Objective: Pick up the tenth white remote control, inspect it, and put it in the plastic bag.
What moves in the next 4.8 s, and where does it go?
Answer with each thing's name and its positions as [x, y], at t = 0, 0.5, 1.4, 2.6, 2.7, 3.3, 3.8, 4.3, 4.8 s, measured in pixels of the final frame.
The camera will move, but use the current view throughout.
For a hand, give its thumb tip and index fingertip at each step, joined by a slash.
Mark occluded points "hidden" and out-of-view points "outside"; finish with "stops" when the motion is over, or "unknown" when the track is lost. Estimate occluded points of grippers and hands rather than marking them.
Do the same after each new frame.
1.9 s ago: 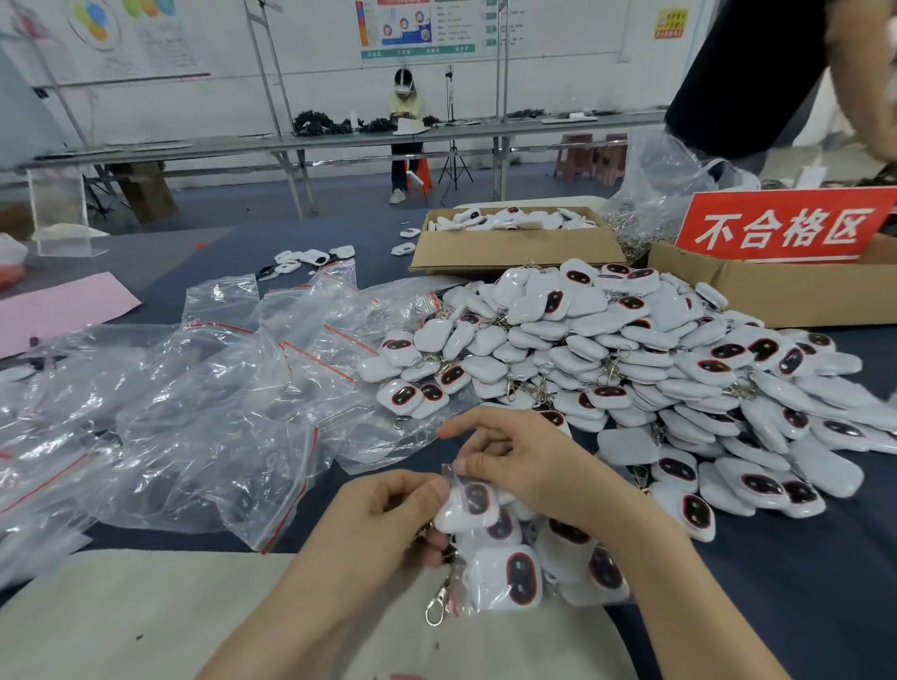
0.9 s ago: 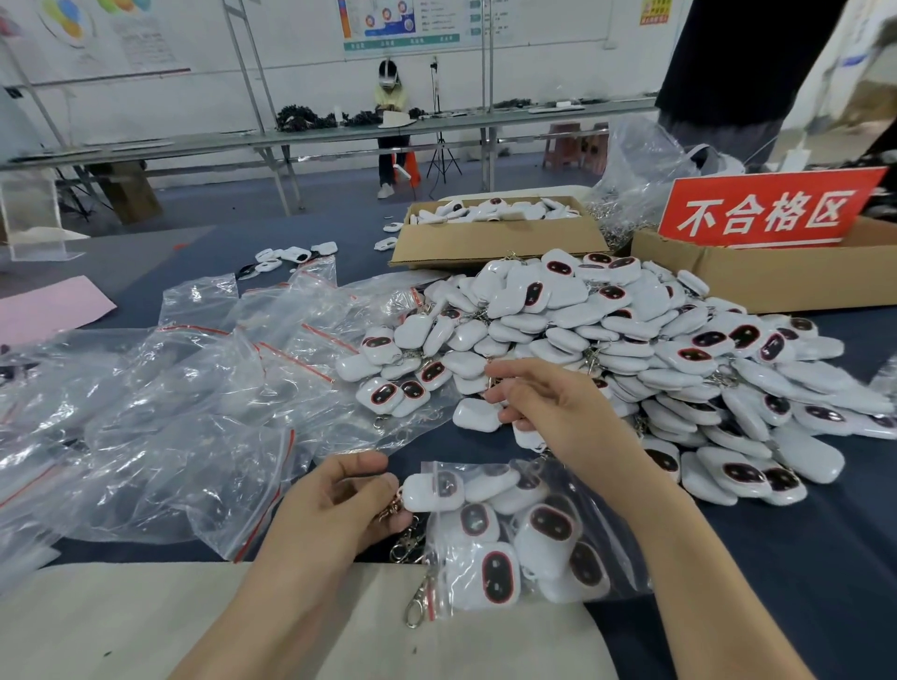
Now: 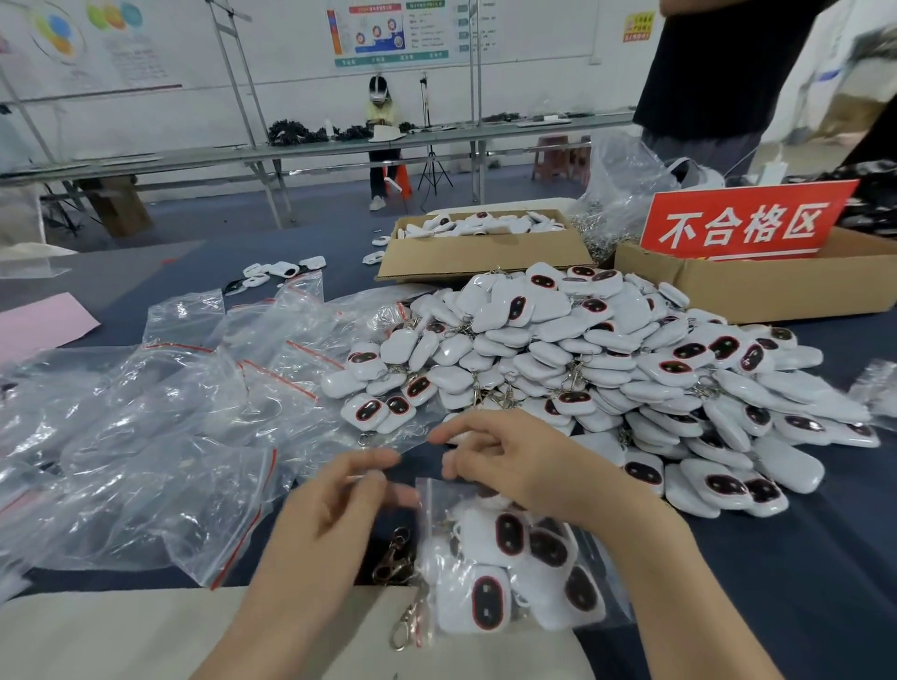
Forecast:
white remote control with red-rimmed buttons: [364, 412] [392, 414] [445, 419] [448, 431] [449, 431] [448, 433] [447, 419] [456, 422] [449, 438]
left hand: [376, 480]/[393, 463] [400, 420]/[380, 403] [424, 408]/[443, 413] [449, 438]/[450, 411] [454, 445]/[451, 411] [458, 444]/[451, 412] [446, 430]/[444, 403] [444, 419]/[449, 403] [432, 432]/[434, 401]
right hand: [445, 457]/[425, 441] [456, 440]/[441, 433] [451, 431]/[442, 418] [457, 424]/[451, 416] [457, 423]/[453, 418] [455, 423]/[453, 417] [460, 418]/[455, 409] [465, 429]/[454, 412] [456, 442]/[450, 415]

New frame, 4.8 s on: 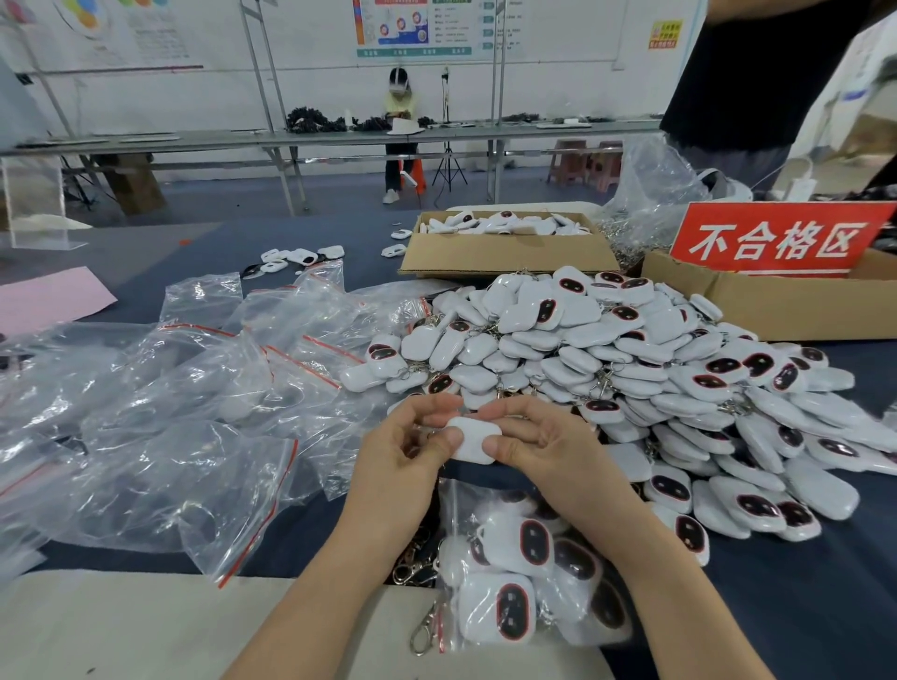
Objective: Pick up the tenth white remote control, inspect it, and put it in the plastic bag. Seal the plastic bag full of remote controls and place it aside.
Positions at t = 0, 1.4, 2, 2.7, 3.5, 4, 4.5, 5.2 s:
white remote control with red-rimmed buttons: [474, 439] [478, 445] [396, 457] [461, 523] hidden hidden hidden hidden
clear zip bag full of remotes: [533, 568] [533, 568] [533, 568] [536, 572] [525, 552] [489, 607] outside [467, 545]
left hand: [456, 432]/[463, 401] [464, 433]/[476, 417] [387, 470]/[391, 454] [438, 538]/[451, 525] [389, 606]/[394, 575] [372, 498]/[393, 527] [381, 580]/[404, 618] [399, 446]/[409, 463]
right hand: [481, 443]/[476, 416] [479, 446]/[486, 417] [487, 417]/[472, 411] [445, 476]/[452, 510] [491, 425]/[480, 447] [619, 379]/[554, 387] [665, 517]/[567, 513] [495, 440]/[481, 449]

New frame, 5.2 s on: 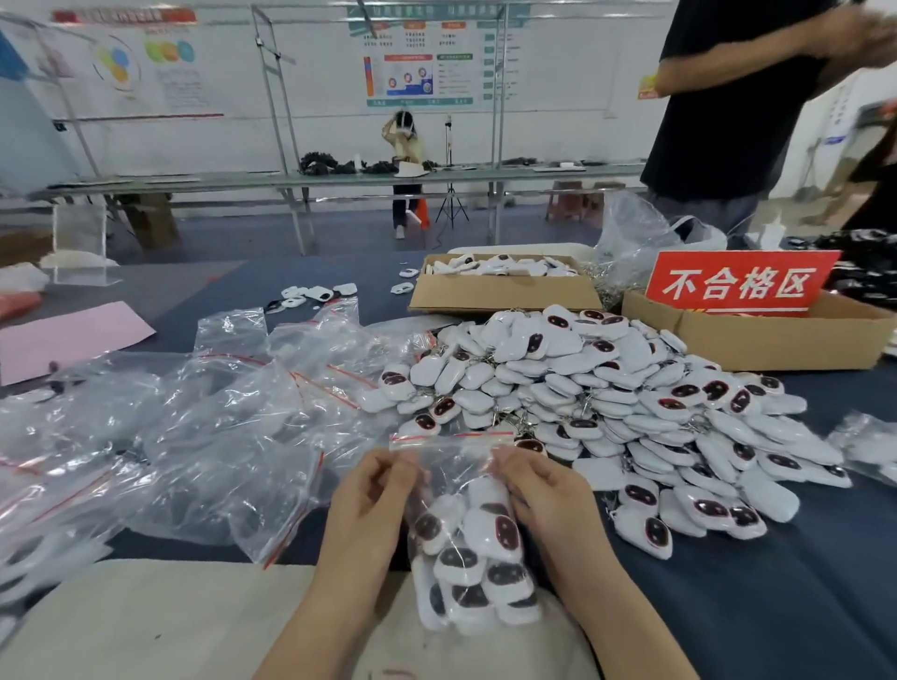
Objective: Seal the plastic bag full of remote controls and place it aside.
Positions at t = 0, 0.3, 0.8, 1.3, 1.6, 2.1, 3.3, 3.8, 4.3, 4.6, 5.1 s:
clear zip bag full of remotes: [469, 536] [469, 540] [475, 543] [477, 544] [478, 547] [476, 560] [472, 573] stops
left hand: [414, 454]/[422, 469] [416, 452]/[424, 470] [422, 459]/[434, 470] [422, 457]/[434, 465] [426, 456]/[439, 463] [451, 467]/[458, 468] [450, 475]/[454, 486] [445, 472]/[464, 483] [447, 469]/[457, 476] [440, 468]/[450, 478] [431, 472]/[443, 476]
right hand: [492, 450]/[481, 459] [499, 446]/[487, 467] [506, 443]/[499, 465] [496, 446]/[481, 472] [497, 448]/[484, 464] [466, 463]/[466, 491] [455, 473]/[442, 498] [453, 474]/[443, 494] [461, 470]/[451, 491] [452, 474]/[442, 487] [457, 468]/[448, 483]

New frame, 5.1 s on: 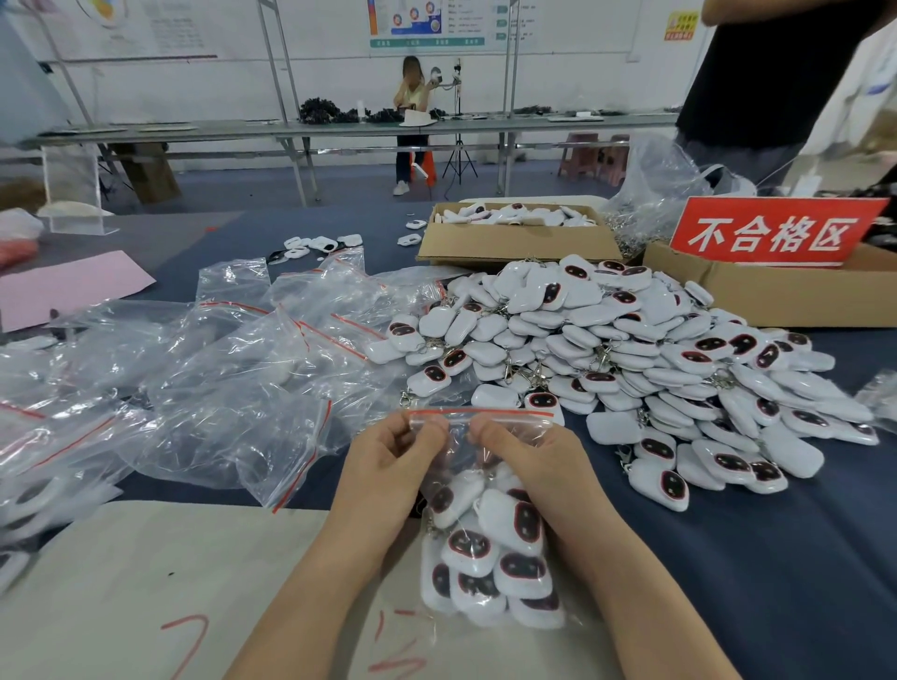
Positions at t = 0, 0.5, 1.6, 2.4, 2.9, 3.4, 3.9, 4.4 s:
clear zip bag full of remotes: [488, 522] [490, 519] [489, 512] [491, 521] [490, 528] [485, 536] [640, 451] outside
left hand: [441, 421]/[454, 425] [435, 408]/[444, 425] [429, 412]/[447, 422] [407, 429]/[434, 440] [414, 424]/[435, 452] [419, 419]/[446, 453] [356, 404]/[410, 425] [357, 396]/[412, 423]
right hand: [470, 416]/[460, 431] [474, 416]/[468, 432] [443, 413]/[441, 408] [457, 423]/[463, 426] [511, 438]/[518, 431] [520, 445]/[513, 456] [728, 368]/[708, 368] outside

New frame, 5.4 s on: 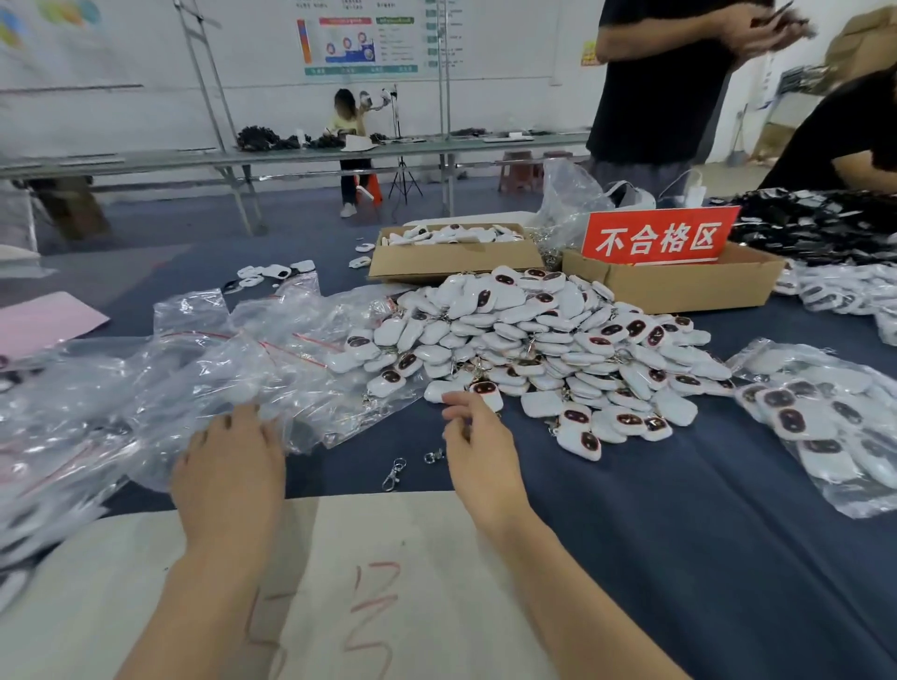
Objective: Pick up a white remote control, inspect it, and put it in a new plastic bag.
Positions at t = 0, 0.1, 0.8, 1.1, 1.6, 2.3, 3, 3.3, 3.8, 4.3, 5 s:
clear zip bag with red strip: [210, 428] [217, 409] [456, 432] [489, 447] [505, 485] [505, 485] [505, 485] [505, 485] [505, 485] [505, 485] [503, 495]
white remote control with red-rimmed buttons: [443, 391] [443, 391] [443, 391] [443, 391] [443, 391] [427, 380] [413, 411] [411, 413] [419, 406] [418, 404] [415, 450]
left hand: [262, 431]/[245, 424] [253, 394]/[249, 404] [365, 397]/[386, 401] [393, 413]/[414, 431] [398, 445]/[416, 450] [416, 363]/[423, 395] [407, 405]/[412, 399] [407, 405]/[414, 395] [416, 416]/[424, 391] [419, 421]/[421, 388] [402, 440]/[408, 430]
right hand: [458, 418]/[436, 399] [457, 412]/[437, 394] [564, 353]/[535, 383] [587, 351]/[553, 407] [566, 386]/[564, 398] [464, 395]/[460, 390] [423, 401]/[415, 382] [420, 411]/[401, 402] [431, 401]/[413, 398] [430, 402]/[412, 398] [446, 423]/[438, 407]

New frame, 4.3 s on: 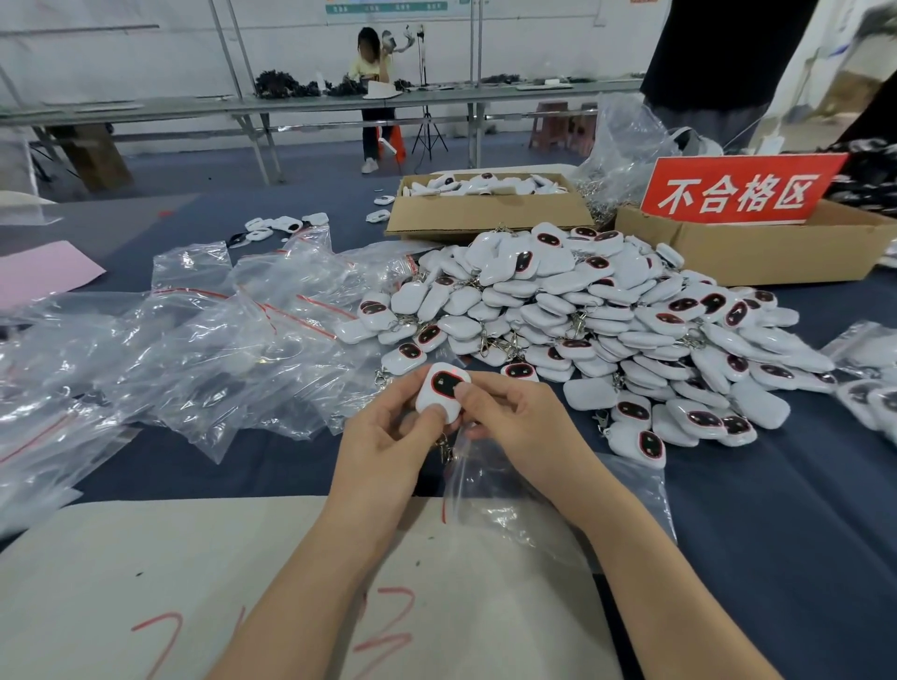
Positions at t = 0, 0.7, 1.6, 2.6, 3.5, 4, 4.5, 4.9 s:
clear zip bag with red strip: [551, 502] [541, 502] [536, 475] [522, 498] stops
white remote control with red-rimmed buttons: [443, 391] [437, 452] [521, 508] stops
white remote control with red-rimmed buttons: hidden hidden hidden [450, 325] [471, 375] [494, 376] [479, 375] [477, 376]
left hand: [442, 408]/[446, 368] [421, 430]/[427, 418] [472, 435]/[485, 394] [468, 330]/[462, 318] [464, 385]/[466, 355] [490, 388]/[496, 347] [472, 371]/[482, 364] [469, 370]/[482, 365]
right hand: [456, 386]/[435, 382] [474, 411]/[465, 389] [486, 375]/[470, 364] [517, 358]/[507, 352] [471, 390]/[466, 363] [481, 397]/[478, 361] [488, 381]/[478, 333] [488, 373]/[477, 340]

